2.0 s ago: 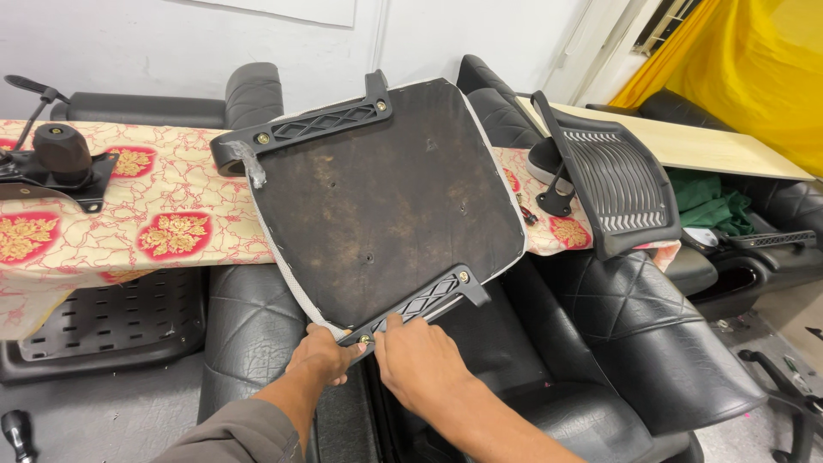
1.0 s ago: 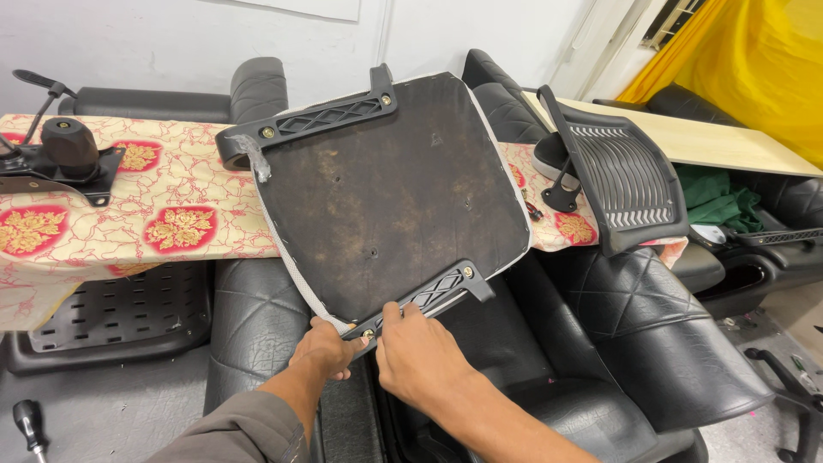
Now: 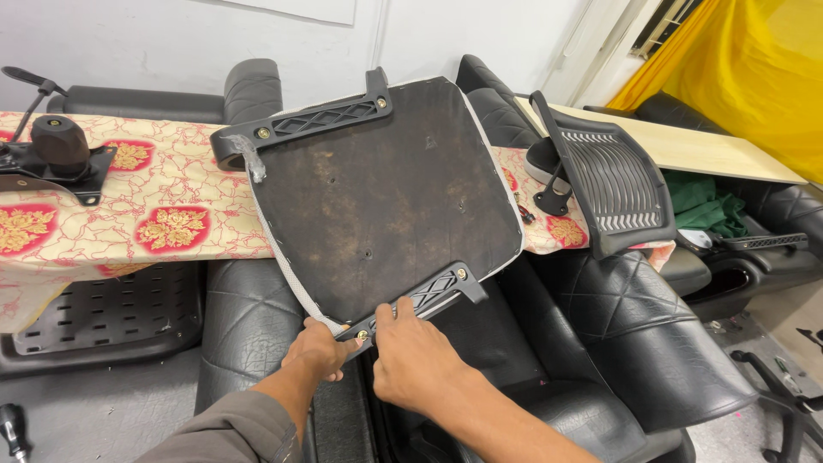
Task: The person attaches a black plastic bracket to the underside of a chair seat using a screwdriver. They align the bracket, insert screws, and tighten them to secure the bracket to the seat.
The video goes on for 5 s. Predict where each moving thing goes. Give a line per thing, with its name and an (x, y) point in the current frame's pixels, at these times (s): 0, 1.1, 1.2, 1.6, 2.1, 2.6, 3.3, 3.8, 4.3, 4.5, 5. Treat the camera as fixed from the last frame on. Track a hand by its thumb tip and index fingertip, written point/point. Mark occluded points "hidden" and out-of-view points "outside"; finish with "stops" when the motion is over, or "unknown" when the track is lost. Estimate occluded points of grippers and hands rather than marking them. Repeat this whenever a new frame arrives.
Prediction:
black-handled screwdriver: (375, 333) (379, 331) (377, 332) (381, 333) (383, 334) (379, 331) (396, 334) (388, 333) (375, 331) stops
left hand: (363, 338)/(325, 338) (365, 342)/(324, 336) (367, 341)/(323, 337) (362, 343)/(323, 336) (359, 360)/(313, 332) (359, 355)/(315, 327) (363, 339)/(323, 338) stops
right hand: (386, 354)/(393, 324) (390, 357)/(398, 330) (388, 358)/(399, 330) (391, 350)/(403, 328) (383, 348)/(408, 337) (384, 358)/(391, 333) (400, 346)/(409, 332) (394, 350)/(401, 325) (379, 346)/(390, 322) (372, 335)/(392, 327) (376, 330)/(396, 319)

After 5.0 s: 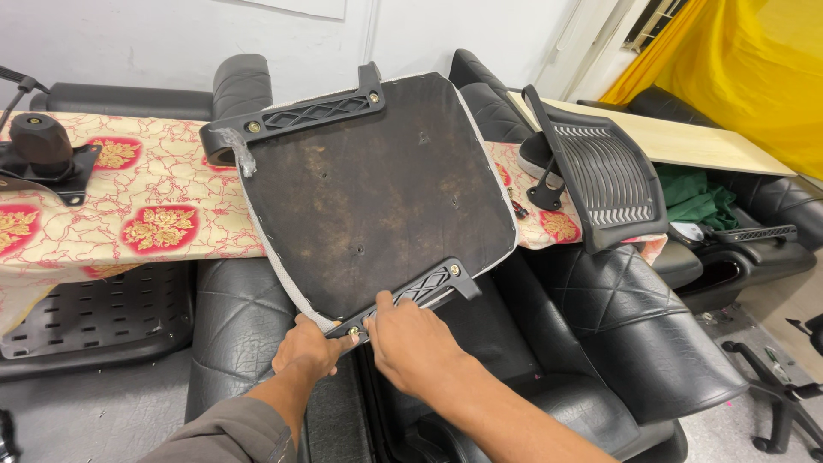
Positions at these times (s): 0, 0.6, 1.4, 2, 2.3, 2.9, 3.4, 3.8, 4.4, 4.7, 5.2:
right hand: (369, 329)/(390, 317) (369, 330)/(387, 319) (368, 328)/(393, 322) (373, 333)/(389, 315) (375, 329)/(395, 322) (373, 323)/(392, 314) (377, 328)/(400, 334) (375, 329)/(397, 323) (378, 334)/(383, 309) (377, 339)/(389, 314) (383, 345)/(388, 319)

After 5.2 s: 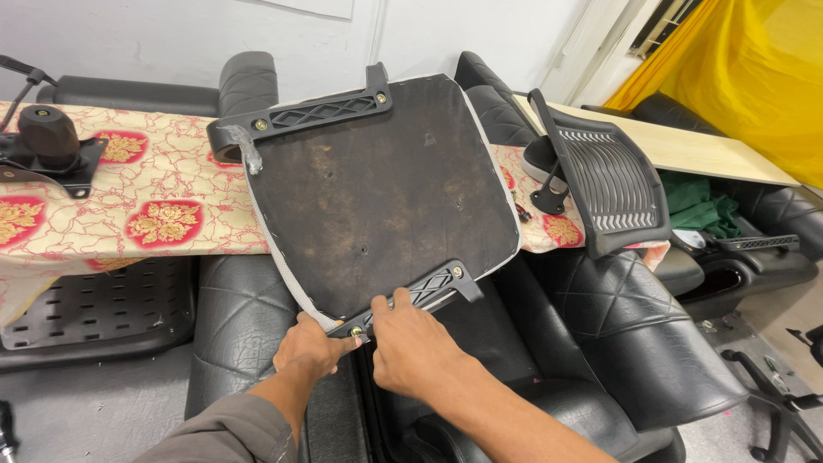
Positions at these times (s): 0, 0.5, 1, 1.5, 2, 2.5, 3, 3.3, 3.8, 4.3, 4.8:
black-handled screwdriver: (370, 329) (387, 330) (412, 318) (420, 317) (423, 326) (418, 323) (416, 322) (410, 322) (435, 330) (434, 325) (426, 337)
chair seat with dark underside: (381, 199) (381, 201) (386, 196) (391, 198) (389, 197) (390, 197) (390, 198) (390, 197) (392, 193) (399, 194) (402, 188)
left hand: (360, 342)/(317, 334) (361, 343)/(314, 335) (358, 340)/(353, 327) (355, 339)/(356, 335) (355, 340)/(345, 331) (361, 341)/(342, 327) (359, 342)/(341, 329) (359, 342)/(341, 329) (361, 339)/(346, 324) (367, 341)/(355, 324) (366, 341)/(364, 335)
right hand: (386, 346)/(391, 321) (390, 332)/(409, 326) (421, 319)/(434, 311) (432, 317)/(443, 310) (438, 323)/(446, 328) (436, 304)/(440, 323) (433, 301)/(435, 323) (420, 308)/(430, 326) (448, 322)/(452, 325) (445, 314)/(452, 314) (453, 324)/(451, 325)

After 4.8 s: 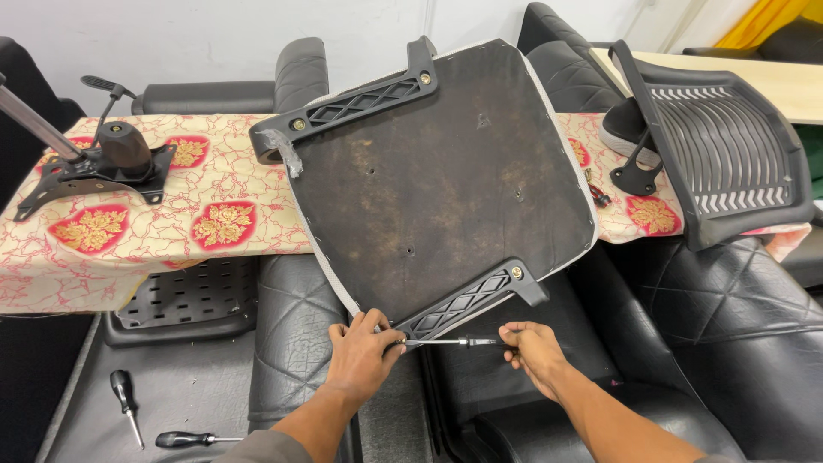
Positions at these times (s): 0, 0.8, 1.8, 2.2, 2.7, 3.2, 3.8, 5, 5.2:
black-handled screwdriver: (473, 342) (489, 359) (488, 454) outside outside outside outside (455, 437) (456, 434)
brass screw: (403, 338) hidden (418, 379) (421, 380) (443, 395) (443, 386) (448, 390) (412, 356) (411, 355)
chair seat with dark underside: (436, 185) (432, 191) (435, 204) (435, 204) (425, 201) (424, 195) (428, 198) (423, 197) (422, 196)
left hand: (404, 349)/(402, 343) (394, 355)/(392, 352) (415, 385)/(412, 380) (419, 379)/(420, 380) (391, 376)/(378, 336) (389, 376)/(380, 331) (390, 383)/(373, 292) (387, 377)/(381, 310) (387, 376)/(381, 319)
right hand: (502, 330)/(502, 329) (516, 347)/(513, 350) (424, 385)/(424, 373) (423, 388)/(421, 389) (440, 396)/(440, 400) (441, 386)/(442, 392) (446, 388)/(446, 395) (414, 358)/(410, 356) (414, 356)/(409, 354)

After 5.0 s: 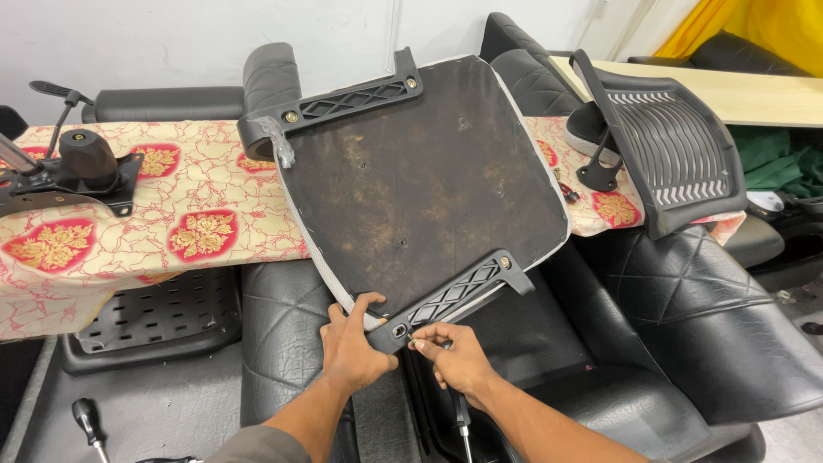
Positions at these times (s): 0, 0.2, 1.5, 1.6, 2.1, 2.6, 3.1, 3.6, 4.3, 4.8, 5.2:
black-handled screwdriver: (460, 413) (461, 410) (457, 400) (457, 400) (464, 398) (467, 395) (470, 400) (491, 425) (407, 326) (407, 305) (410, 315)
brass screw: (411, 343) (411, 342) (399, 330) stops
black plastic armrest bracket: (453, 295) (452, 293) (449, 293) (450, 293) (447, 292) (444, 293) (443, 294) (445, 295) (479, 275) (417, 319) (413, 324)
left hand: (392, 364)/(381, 299) (391, 363)/(382, 309) (391, 362)/(378, 309) (390, 361)/(377, 309) (389, 360)/(376, 309) (384, 360)/(375, 307) (386, 360)/(376, 306) (394, 353)/(377, 309) (394, 338)/(376, 311) stops
right hand: (416, 343)/(411, 342) (416, 341)/(410, 340) (402, 330)/(406, 332) (402, 330)/(406, 336) (402, 329)/(406, 332) (398, 330)/(403, 336) (396, 332)/(403, 334) (396, 333)/(402, 337) (397, 296)/(403, 278) (405, 291)/(415, 283) (408, 310)/(418, 298)

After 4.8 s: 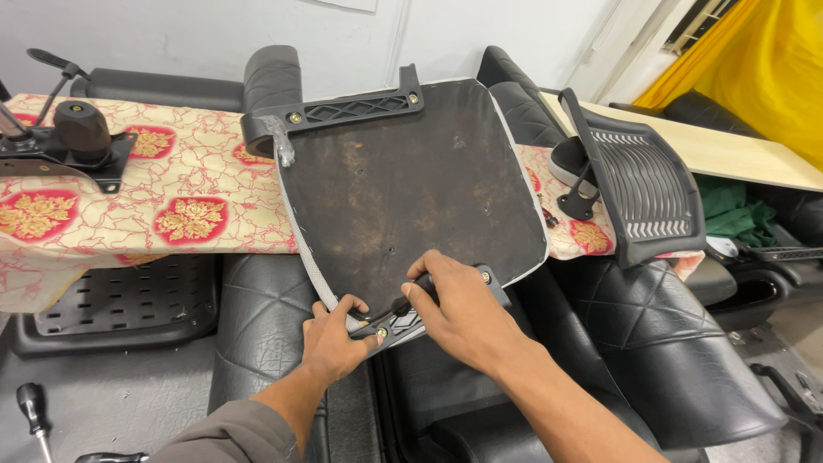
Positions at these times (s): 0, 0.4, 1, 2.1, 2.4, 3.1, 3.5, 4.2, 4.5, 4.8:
black-handled screwdriver: (406, 302) (408, 313) (404, 324) (395, 324) (393, 324) (392, 325) (392, 323) (395, 330) stops
black plastic armrest bracket: (406, 322) (401, 326) (451, 290) (456, 288) (455, 289) (458, 288) (454, 289) (454, 290) (445, 299) (441, 298)
right hand: (406, 288)/(415, 283) (407, 307)/(416, 298) (402, 328)/(426, 326) (398, 310)/(421, 312) (402, 319)/(417, 308) (398, 317)/(414, 309) (394, 323)/(408, 310) (397, 319)/(422, 327) (405, 339)/(413, 320) (402, 345)/(420, 332)

